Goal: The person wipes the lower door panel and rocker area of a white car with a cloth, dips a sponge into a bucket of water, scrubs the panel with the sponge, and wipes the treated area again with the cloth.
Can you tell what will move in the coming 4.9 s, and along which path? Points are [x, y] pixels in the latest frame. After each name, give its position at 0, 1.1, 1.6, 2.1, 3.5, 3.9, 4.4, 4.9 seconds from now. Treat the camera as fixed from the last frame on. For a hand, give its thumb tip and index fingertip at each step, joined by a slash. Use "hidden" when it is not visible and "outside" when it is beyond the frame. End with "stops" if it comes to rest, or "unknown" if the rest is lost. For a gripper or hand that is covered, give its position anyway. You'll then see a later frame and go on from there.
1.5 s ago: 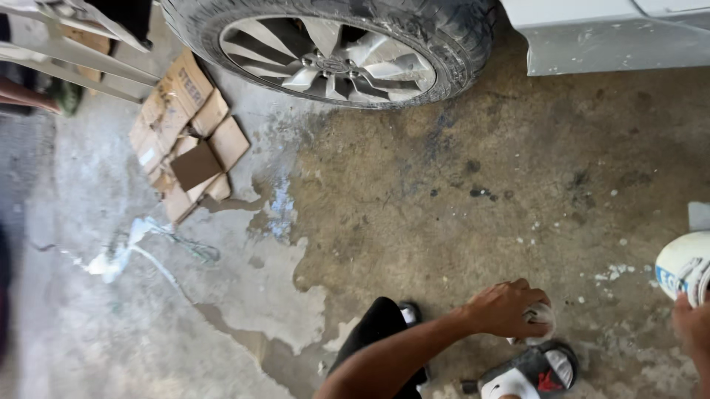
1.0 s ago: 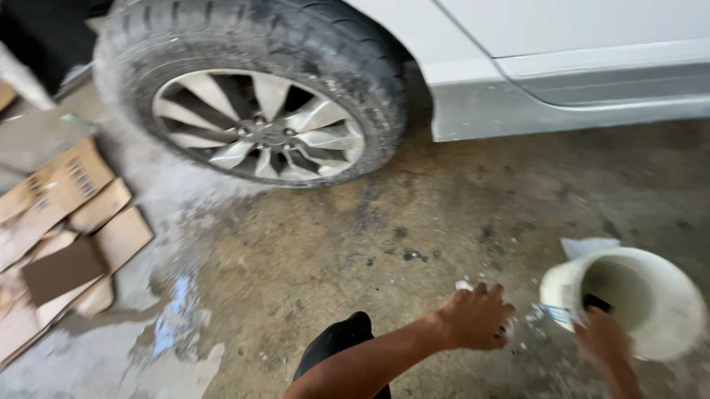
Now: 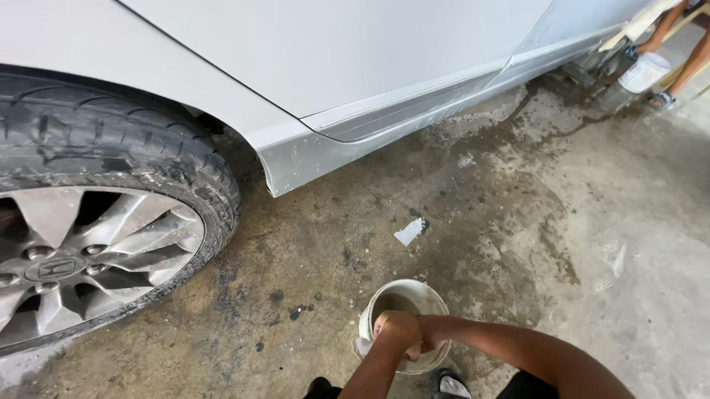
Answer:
whitish cloth rag: [364, 346] [314, 366] [347, 384] [386, 345] [389, 333] stops
small folded black sandpaper: hidden [383, 324] [375, 334] [414, 305] [397, 270] [402, 273] [400, 258] [392, 266]
left hand: [406, 360]/[403, 346] [347, 359]/[343, 356] [361, 367]/[353, 359] [411, 329]/[399, 315] [402, 277]/[392, 264] [398, 274]/[398, 263] [389, 266]/[391, 258] [381, 263]/[382, 258]
right hand: [401, 362]/[389, 349] [400, 369]/[386, 349] [377, 345]/[375, 335] [415, 308]/[404, 299] [406, 265]/[408, 258] [407, 265]/[404, 256] [399, 257]/[397, 250] [399, 263]/[393, 255]

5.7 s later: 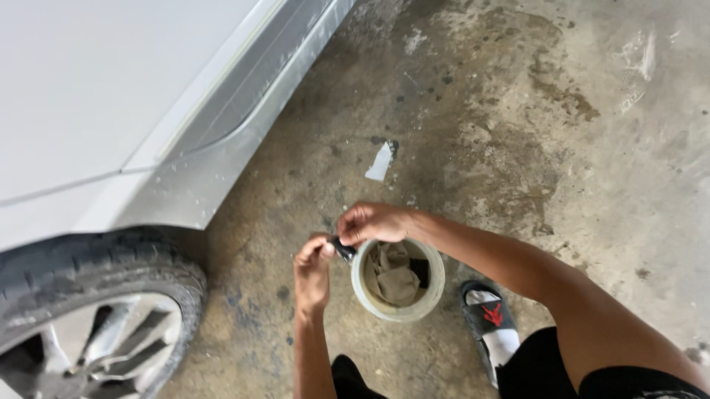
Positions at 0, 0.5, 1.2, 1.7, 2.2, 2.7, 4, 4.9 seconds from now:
whitish cloth rag: [393, 275] [393, 275] [377, 273] [387, 276] [390, 279] hidden [424, 280] hidden
small folded black sandpaper: [343, 248] [354, 239] hidden hidden [419, 262] [401, 250] hidden [429, 250]
left hand: [332, 242]/[331, 236] [346, 243]/[344, 239] [407, 310]/[396, 277] [398, 299]/[402, 269] [414, 277]/[404, 259] [421, 270]/[413, 259] [432, 270]/[429, 262] [443, 244]/[439, 231]
right hand: [342, 242]/[341, 245] [352, 240]/[345, 244] [406, 279]/[405, 283] [419, 288]/[426, 291] [419, 270]/[427, 270] [397, 251]/[388, 248] [406, 275]/[396, 271] [429, 245]/[425, 242]

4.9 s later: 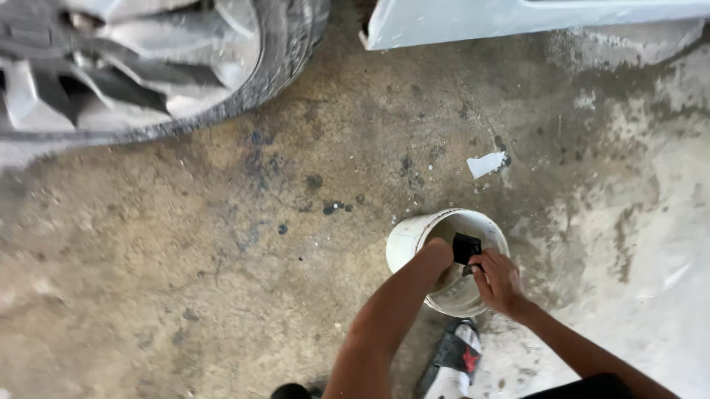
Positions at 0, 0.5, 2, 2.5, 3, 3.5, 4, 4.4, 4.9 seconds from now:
whitish cloth rag: hidden hidden [410, 253] [426, 268] [420, 265] [443, 260] stops
small folded black sandpaper: [469, 269] [473, 268] hidden hidden [440, 246] [420, 260] hidden hidden hidden
black sandpaper with yellow backing: [466, 247] [466, 247] [466, 247] [462, 230] [450, 227] [436, 216] [433, 238] [483, 234] [563, 237]
brown sanding block: hidden hidden hidden hidden hidden hidden [402, 240] [441, 244] [479, 231]
left hand: [465, 271]/[464, 256] [480, 262]/[480, 248] [394, 263]/[400, 250] [417, 263]/[411, 251] [406, 252]/[399, 241] [420, 250]/[420, 214] [428, 228]/[428, 224] [457, 245]/[477, 212] [504, 235]/[508, 191]
right hand: [475, 266]/[473, 261] [477, 268]/[475, 262] [449, 247]/[448, 240] [452, 246]/[455, 239] [448, 244]/[451, 238] [428, 258]/[429, 252] [424, 250]/[442, 232] [485, 257]/[489, 214] [584, 233]/[597, 234]

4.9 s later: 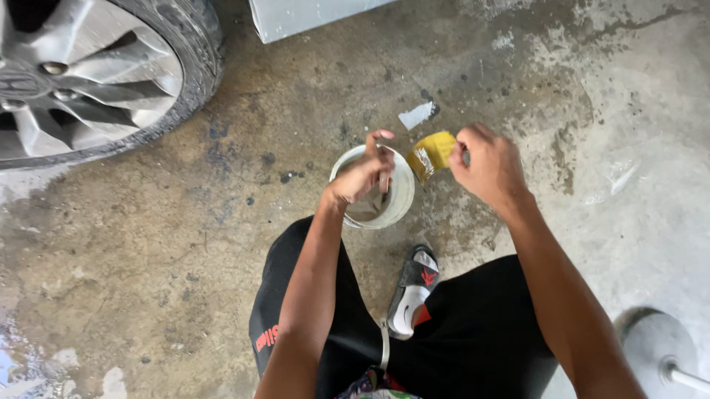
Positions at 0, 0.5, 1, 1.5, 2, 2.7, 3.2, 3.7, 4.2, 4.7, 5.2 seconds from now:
black sandpaper with yellow backing: [432, 154] [440, 140] [445, 146] [440, 146] [436, 152] [441, 145] [431, 144] [425, 147] [416, 147] [421, 142] [412, 148]
brown sanding block: [379, 166] [407, 149] [419, 145] [426, 147] [422, 152] [437, 137] [425, 133] [415, 135] [408, 134] [412, 131] hidden
left hand: [395, 164]/[396, 130] [413, 150]/[401, 134] [423, 152]/[405, 133] [430, 154]/[415, 135] [426, 148]/[423, 132] [431, 149]/[431, 139] [422, 145]/[420, 125] [415, 144]/[413, 126] [411, 144]/[407, 133] [412, 140]/[410, 125] [413, 146]/[404, 137]
right hand: [455, 148]/[462, 147] [461, 141]/[467, 145] [454, 145]/[455, 148] [449, 153]/[449, 152] [445, 151]/[448, 122] [450, 149]/[453, 126] [439, 146]/[444, 118] [433, 148]/[429, 125] [427, 147]/[423, 121] [430, 141]/[431, 115] [422, 148]/[424, 137]

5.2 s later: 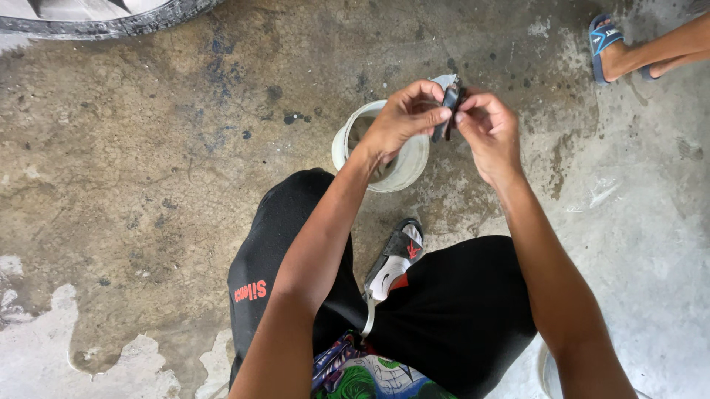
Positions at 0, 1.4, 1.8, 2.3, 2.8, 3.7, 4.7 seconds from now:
black sandpaper with yellow backing: [448, 112] [462, 133] [437, 124] [400, 96] [383, 98] [394, 128] [364, 148]
left hand: [454, 110]/[445, 98] [453, 133]/[455, 107] [435, 123]/[440, 96] [398, 93]/[400, 69] [386, 84]/[388, 69] [391, 133]/[388, 122] [326, 76]/[325, 70]
right hand: [456, 115]/[462, 103] [487, 120]/[465, 106] [455, 107]/[442, 94] [419, 86]/[408, 71] [411, 89]/[400, 78] [393, 103]/[394, 99] [354, 139]/[367, 134]

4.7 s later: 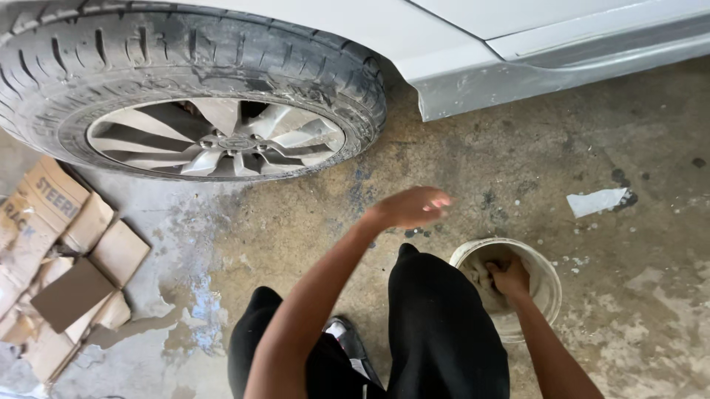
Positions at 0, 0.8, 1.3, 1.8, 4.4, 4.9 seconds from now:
whitish cloth rag: [480, 277] [480, 277] [480, 277] [490, 279] hidden outside
black sandpaper with yellow backing: [496, 266] hidden hidden hidden [549, 0] outside
left hand: [446, 213]/[450, 202] [405, 126]/[409, 113] [547, 224]/[555, 224] [517, 292]/[514, 278] unknown

